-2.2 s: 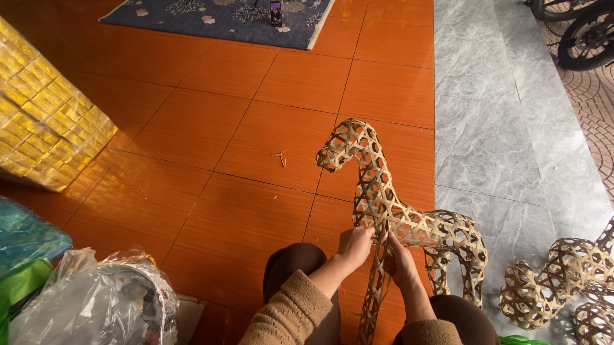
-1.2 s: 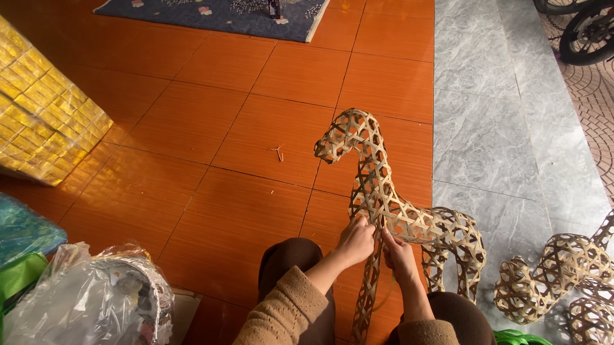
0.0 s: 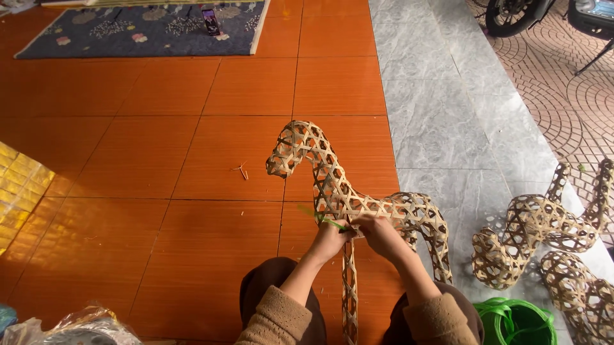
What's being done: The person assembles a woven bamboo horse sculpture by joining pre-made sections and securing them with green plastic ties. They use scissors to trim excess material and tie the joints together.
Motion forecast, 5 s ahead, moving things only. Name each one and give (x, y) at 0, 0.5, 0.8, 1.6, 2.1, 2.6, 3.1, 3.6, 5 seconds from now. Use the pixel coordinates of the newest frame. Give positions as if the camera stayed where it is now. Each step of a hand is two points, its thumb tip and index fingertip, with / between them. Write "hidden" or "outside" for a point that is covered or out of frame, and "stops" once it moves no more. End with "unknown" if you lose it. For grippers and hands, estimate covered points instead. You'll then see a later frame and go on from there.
short green plastic tie: (324, 219) (328, 215) (337, 207) (337, 212) (371, 234) (356, 259) (348, 227) (342, 215) (370, 204)
left hand: (356, 232)/(357, 234) (359, 233)/(356, 233) (358, 233)/(356, 234) (361, 238)/(354, 232) (349, 233)/(358, 234) (344, 231)/(350, 237) (358, 233)/(353, 240) (357, 221)/(357, 230) (355, 225)/(357, 224)
right hand: (359, 226)/(350, 224) (356, 235)/(351, 229) (358, 232)/(353, 231) (361, 243)/(359, 241) (357, 231)/(351, 224) (358, 233)/(360, 232) (361, 234)/(365, 234) (365, 227)/(364, 230) (356, 234)/(355, 228)

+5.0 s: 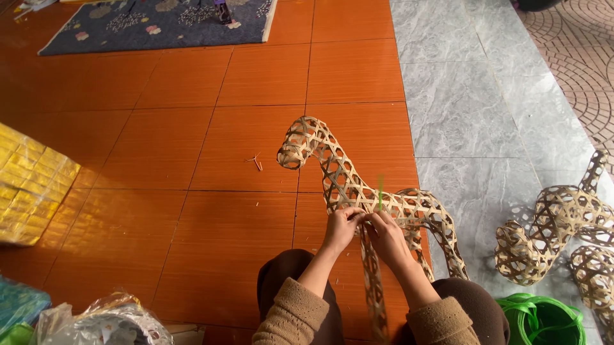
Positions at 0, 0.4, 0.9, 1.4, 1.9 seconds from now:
woven bamboo horse: (367, 198) (356, 213) (363, 215) (371, 229) (378, 220)
short green plastic tie: (381, 195) (368, 205) (364, 212) (361, 221) hidden
left hand: (365, 217)/(367, 215) (360, 221)/(364, 210) (351, 224)/(357, 216) (361, 230)/(360, 237) (364, 229)/(365, 224)
right hand: (366, 225)/(365, 219) (367, 226)/(365, 220) (361, 226)/(360, 224) (363, 231)/(364, 230) (361, 232)/(363, 235)

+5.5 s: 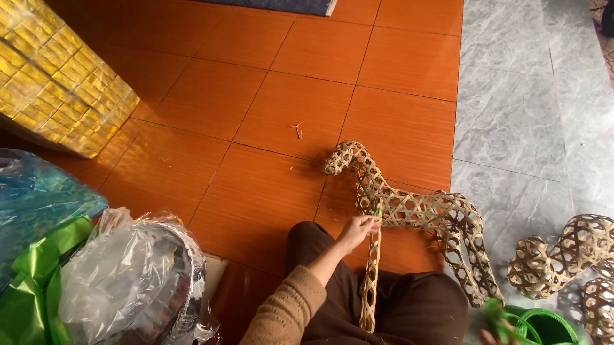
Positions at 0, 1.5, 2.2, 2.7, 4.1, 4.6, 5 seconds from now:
gold-handled scissors: (501, 329) (406, 247) (391, 244) (392, 236) (380, 216) (403, 248) (393, 250)
short green plastic tie: (377, 210) (391, 207) (391, 207) (391, 207) (392, 208) (403, 195) (414, 199)
long green plastic ribbon: (499, 316) (460, 274) (469, 292) outside outside stops
left hand: (375, 220)/(380, 219) (390, 214)/(397, 221) (385, 215)/(391, 223) (382, 205)/(388, 212) (406, 219)/(406, 227) (403, 210)/(408, 212) (395, 197)/(398, 200)
right hand: (485, 331)/(506, 318) (428, 322)/(436, 326) (439, 265)/(439, 266) outside (389, 216)/(389, 212) (391, 247)/(400, 249) (409, 203)/(403, 206)

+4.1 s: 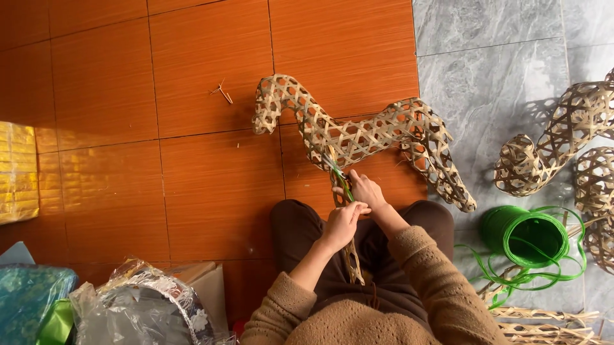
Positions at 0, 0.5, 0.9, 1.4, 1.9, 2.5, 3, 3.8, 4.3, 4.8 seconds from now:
woven bamboo horse: (350, 140) (350, 140) (350, 140) (358, 140) (358, 116) (357, 133) (351, 135) (361, 133) (365, 130) (364, 128)
gold-handled scissors: (342, 182) (380, 192) (369, 198) stops
short green plastic tie: (346, 189) (353, 175) (372, 158) (361, 193) (359, 191) (359, 207) (353, 218) (350, 191) (349, 190) (369, 203)
left hand: (364, 204)/(367, 206) (356, 200)/(363, 194) (345, 178)/(352, 175) (318, 136)/(316, 138) (338, 188)/(332, 184) (341, 204)/(333, 203) (339, 202)/(343, 186) (346, 217)/(338, 201) (354, 217)/(359, 210) (350, 204)/(348, 181)
right hand: (351, 185)/(349, 179) (365, 201)/(377, 196) (367, 168)/(361, 172) (360, 199)/(355, 206) (338, 200)/(355, 174) (340, 210)/(345, 220) (329, 225)/(335, 234) (346, 212)/(350, 212) (351, 205)/(355, 197) (384, 230)/(379, 224)

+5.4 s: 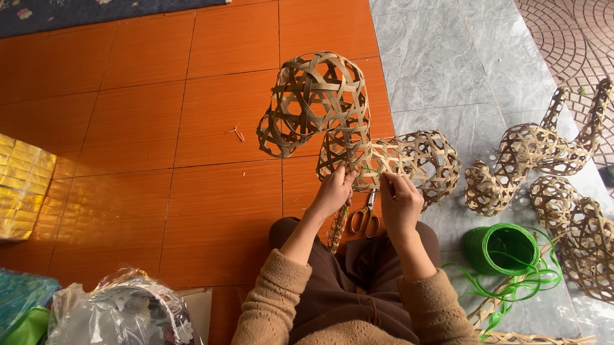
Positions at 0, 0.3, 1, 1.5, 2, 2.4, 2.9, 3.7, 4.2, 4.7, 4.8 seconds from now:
woven bamboo horse: (358, 141) (359, 143) (346, 141) (342, 142) (344, 141) (339, 141) (338, 142) (337, 142) (335, 142) (339, 142) (341, 142)
short green plastic tie: (369, 172) (357, 172) (345, 170) (339, 169) (337, 165) (333, 168) (335, 170) (344, 172) (333, 180) (333, 184) (336, 186)
left hand: (353, 172)/(351, 161) (354, 176)/(351, 162) (341, 177)/(341, 166) (335, 172)/(338, 168) (332, 170)/(334, 173) (327, 175)/(327, 186) (330, 182)/(332, 190) (345, 175)/(347, 175) (340, 180)/(342, 177) stops
right hand: (383, 177)/(383, 174) (360, 174)/(361, 171) (347, 175)/(342, 170) (338, 169)/(334, 165) (340, 167)/(338, 167) (335, 171)/(331, 171) (336, 171)/(334, 174) (348, 180)/(347, 180) (344, 176)/(338, 172) (339, 187)/(342, 189) (340, 186)/(341, 187)

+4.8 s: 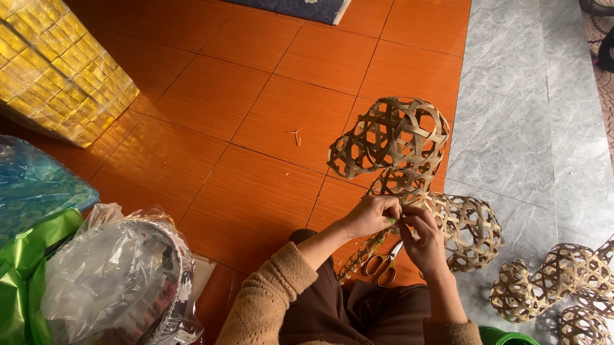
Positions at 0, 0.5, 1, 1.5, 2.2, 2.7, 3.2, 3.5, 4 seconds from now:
short green plastic tie: (392, 220) (408, 208) (405, 211) (415, 209) (413, 206) (417, 204) (406, 209) (416, 210) (407, 202)
left hand: (400, 217)/(398, 217) (407, 208)/(408, 215) (402, 209)/(402, 216) (405, 220)/(396, 225) (398, 211)/(414, 213) (407, 212)/(409, 209) (400, 213)/(400, 212) (415, 208)/(407, 217) (403, 204)/(406, 204)
right hand: (396, 222)/(397, 224) (411, 215)/(409, 208) (407, 216)/(410, 214) (420, 212)/(417, 216) (415, 218)/(417, 220) (406, 216)/(405, 215) (408, 218)/(407, 221) (411, 214)/(408, 202) (410, 211)/(408, 208)

